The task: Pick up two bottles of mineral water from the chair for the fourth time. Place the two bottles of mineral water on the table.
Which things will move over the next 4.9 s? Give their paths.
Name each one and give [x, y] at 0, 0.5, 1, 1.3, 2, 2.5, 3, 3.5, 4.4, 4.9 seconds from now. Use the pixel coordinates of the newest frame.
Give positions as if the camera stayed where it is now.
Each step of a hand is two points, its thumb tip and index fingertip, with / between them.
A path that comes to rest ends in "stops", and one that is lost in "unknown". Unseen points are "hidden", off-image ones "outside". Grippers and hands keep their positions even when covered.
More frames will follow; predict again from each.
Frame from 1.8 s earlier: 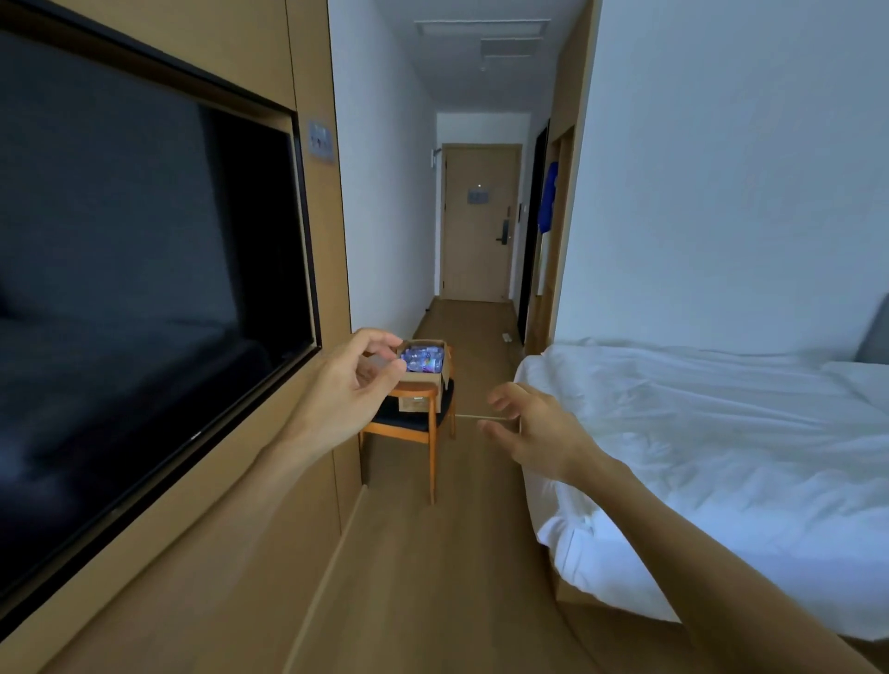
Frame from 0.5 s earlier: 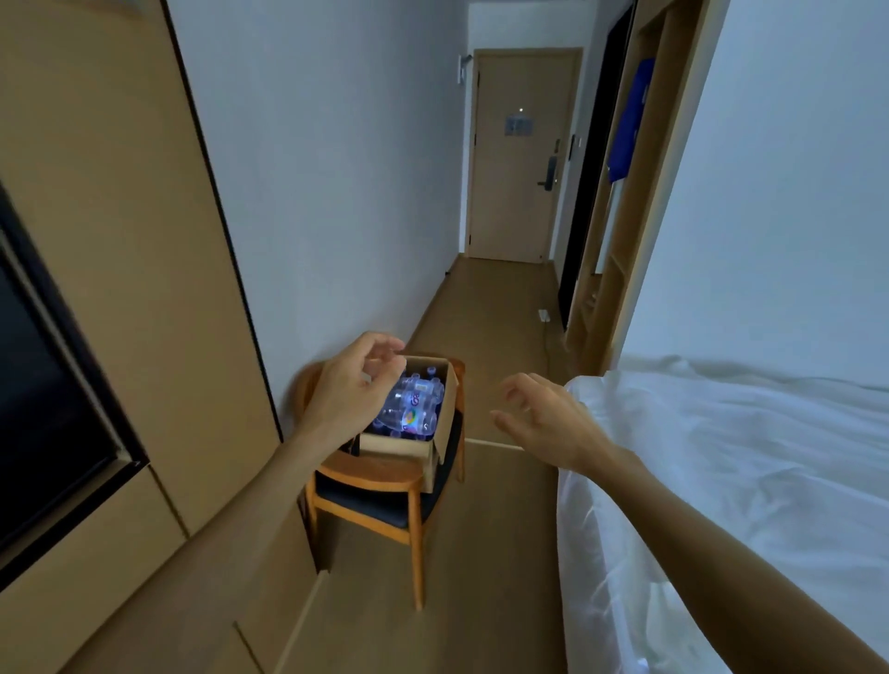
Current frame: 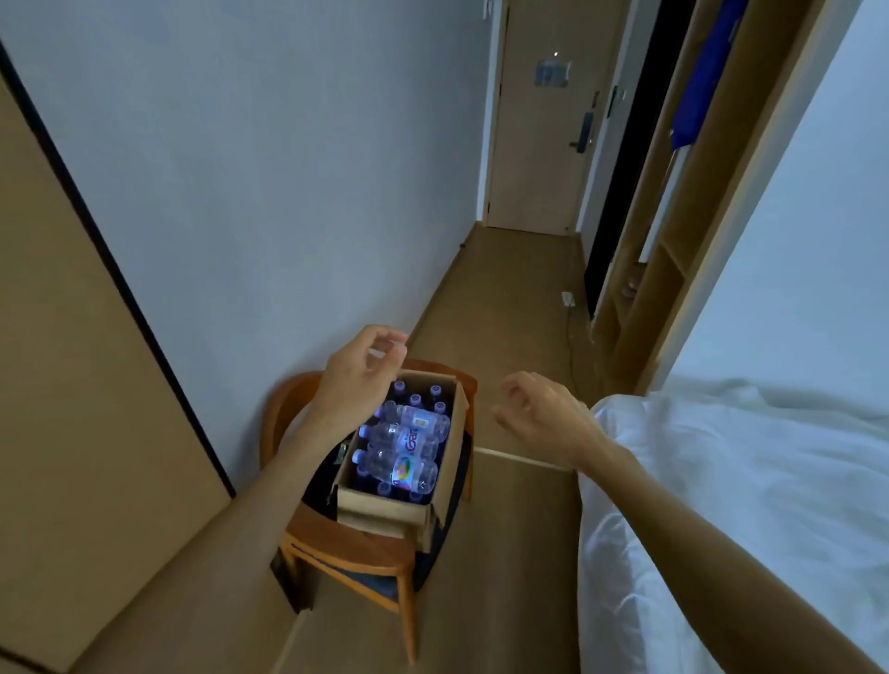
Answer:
water bottle with purple lettering: [401, 442] [401, 442] [401, 442] [401, 442] [406, 440] [415, 438] [414, 404] [397, 363] hidden hidden
water bottle with purple lettering: [415, 421] [415, 421] [415, 421] [415, 421] [417, 418] [420, 403] [420, 373] [399, 328] hidden hidden
left hand: [404, 346]/[408, 341] [406, 314]/[407, 313] [348, 356]/[349, 354] [349, 395]/[352, 400] [367, 421]/[361, 418] [380, 413]/[378, 422] [381, 389]/[381, 401] [339, 341]/[333, 367] unknown
right hand: [488, 405]/[495, 394] [462, 341]/[459, 335] [399, 353]/[397, 351] [386, 376]/[388, 378] [380, 410]/[380, 410] [385, 396]/[388, 392] [397, 360]/[407, 358] [349, 312]/[363, 316] unknown

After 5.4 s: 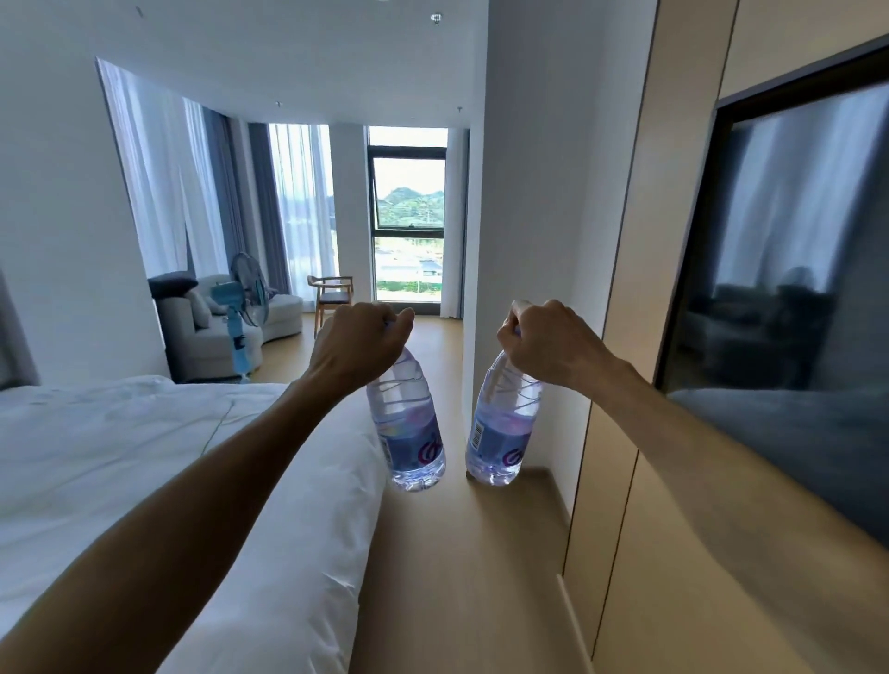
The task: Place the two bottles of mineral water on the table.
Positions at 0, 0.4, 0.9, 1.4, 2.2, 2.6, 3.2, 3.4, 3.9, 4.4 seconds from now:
water bottle with purple lettering: [406, 418] [396, 337] [410, 299] [401, 284] [390, 265] [397, 256] [398, 251] [401, 248] [412, 245] [422, 246]
water bottle with purple lettering: [504, 417] [458, 336] [453, 301] [432, 284] [415, 267] [417, 259] [413, 255] [417, 253] [427, 249] [434, 249]
left hand: [410, 308]/[398, 337] [400, 269]/[394, 289] [410, 252]/[404, 265] [397, 246]/[393, 257] [390, 239]/[386, 247] [394, 234]/[392, 241] [397, 234]/[395, 240] [401, 233]/[399, 237] [412, 232]/[410, 237] [421, 233]/[418, 238]
right hand: [509, 321]/[519, 335] [462, 276]/[470, 285] [454, 258]/[458, 264] [432, 252]/[435, 255] [416, 242]/[418, 247] [418, 239]/[419, 244] [414, 239]/[415, 242] [418, 237]/[419, 240] [429, 235]/[430, 238] [437, 237]/[438, 239]

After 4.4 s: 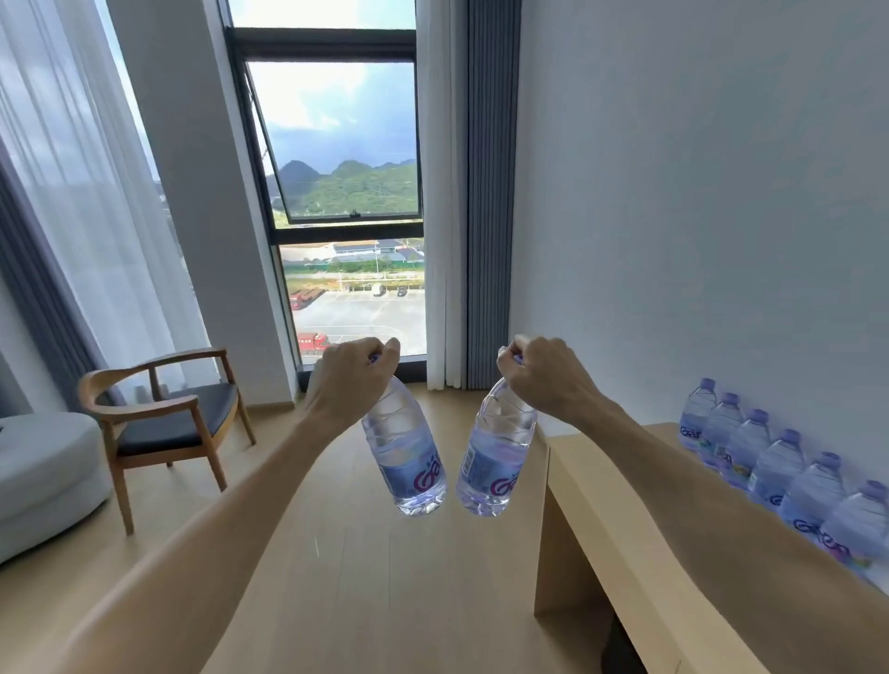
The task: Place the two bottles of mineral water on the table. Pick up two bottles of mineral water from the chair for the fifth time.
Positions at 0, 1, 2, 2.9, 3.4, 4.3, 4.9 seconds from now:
water bottle with purple lettering: [404, 445] [566, 347] [659, 380] [669, 394] [665, 389] [627, 332] hidden
water bottle with purple lettering: [497, 446] [606, 355] [673, 378] [682, 387] [677, 386] [638, 338] hidden
left hand: [390, 339]/[368, 380] [573, 306]/[556, 314] [684, 382]/[668, 377] [673, 405]/[691, 394] [668, 401]/[690, 390] [722, 310]/[736, 306] [746, 326]/[764, 318]
right hand: [504, 352]/[514, 372] [632, 326]/[633, 336] [695, 395]/[705, 401] [680, 408]/[706, 407] [674, 402]/[708, 407] [714, 351]/[747, 356] [687, 447]/[754, 483]

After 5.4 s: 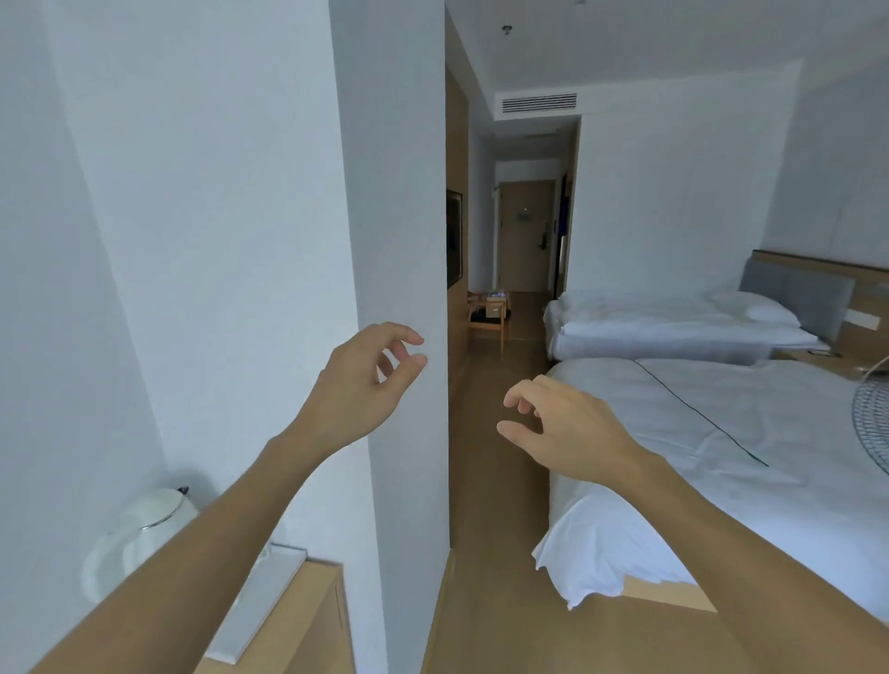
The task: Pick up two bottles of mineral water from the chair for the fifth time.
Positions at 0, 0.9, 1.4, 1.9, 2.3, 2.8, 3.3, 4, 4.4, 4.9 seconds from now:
left hand: [422, 354]/[424, 343] [522, 281]/[522, 277] [510, 267]/[510, 266] [501, 258]/[501, 257] [504, 260]/[503, 257] [500, 259]/[499, 256] [504, 251]/[503, 249] [512, 249]/[512, 248] [509, 251]/[509, 251] [507, 254]/[507, 255]
right hand: [499, 421]/[504, 404] [553, 314]/[556, 310] [531, 296]/[532, 294] [520, 279]/[522, 277] [518, 275]/[519, 273] [515, 271]/[516, 268] [518, 263]/[520, 261] [523, 259]/[524, 257] [519, 261]/[520, 259] [516, 263]/[517, 262]

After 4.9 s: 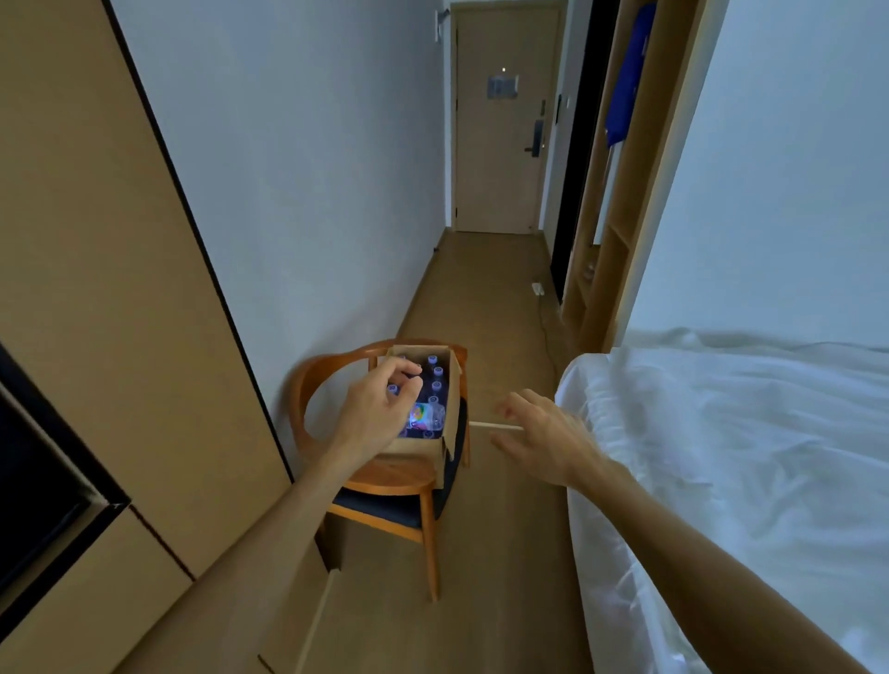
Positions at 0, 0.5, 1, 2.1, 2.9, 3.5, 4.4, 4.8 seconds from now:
water bottle with colorful label: [421, 416] [421, 416] [421, 416] [417, 404] [416, 339] [412, 335] [397, 279] [409, 274]
water bottle with colorful label: hidden [433, 362] [433, 362] [433, 362] [435, 365] [428, 353] [375, 295] [344, 290]
left hand: [417, 376]/[419, 372] [424, 305]/[426, 304] [387, 324]/[392, 326] [383, 390]/[384, 400] [394, 342]/[397, 342] [388, 337]/[393, 342] [362, 282]/[361, 297] [347, 266]/[350, 283]
right hand: [486, 434]/[491, 412] [463, 339]/[462, 332] [426, 338]/[425, 336] [410, 353]/[409, 355] [433, 355]/[424, 357] [429, 343]/[424, 343] [367, 283]/[360, 276] [316, 247]/[317, 250]

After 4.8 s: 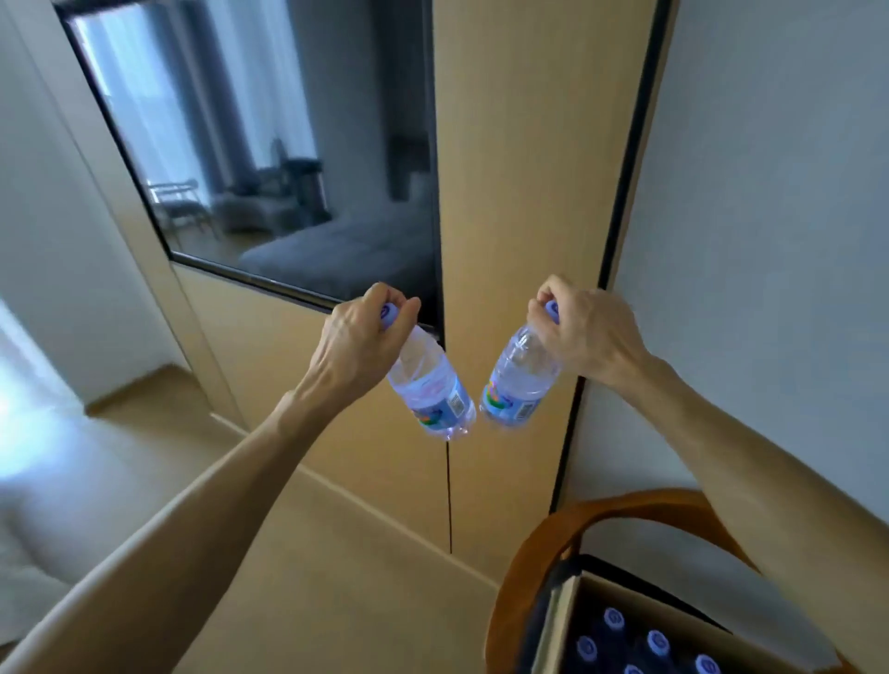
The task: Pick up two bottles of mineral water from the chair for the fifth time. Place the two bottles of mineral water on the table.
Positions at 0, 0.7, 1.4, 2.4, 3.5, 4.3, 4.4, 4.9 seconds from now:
water bottle with colorful label: [429, 381] [120, 349] outside outside outside outside outside outside
water bottle with colorful label: [522, 371] [198, 309] [47, 250] outside outside outside outside outside
left hand: [411, 303]/[398, 316] [22, 242]/[28, 265] outside outside outside outside outside outside
right hand: [538, 305]/[550, 313] [186, 226]/[204, 234] [17, 190]/[36, 199] outside outside outside outside outside

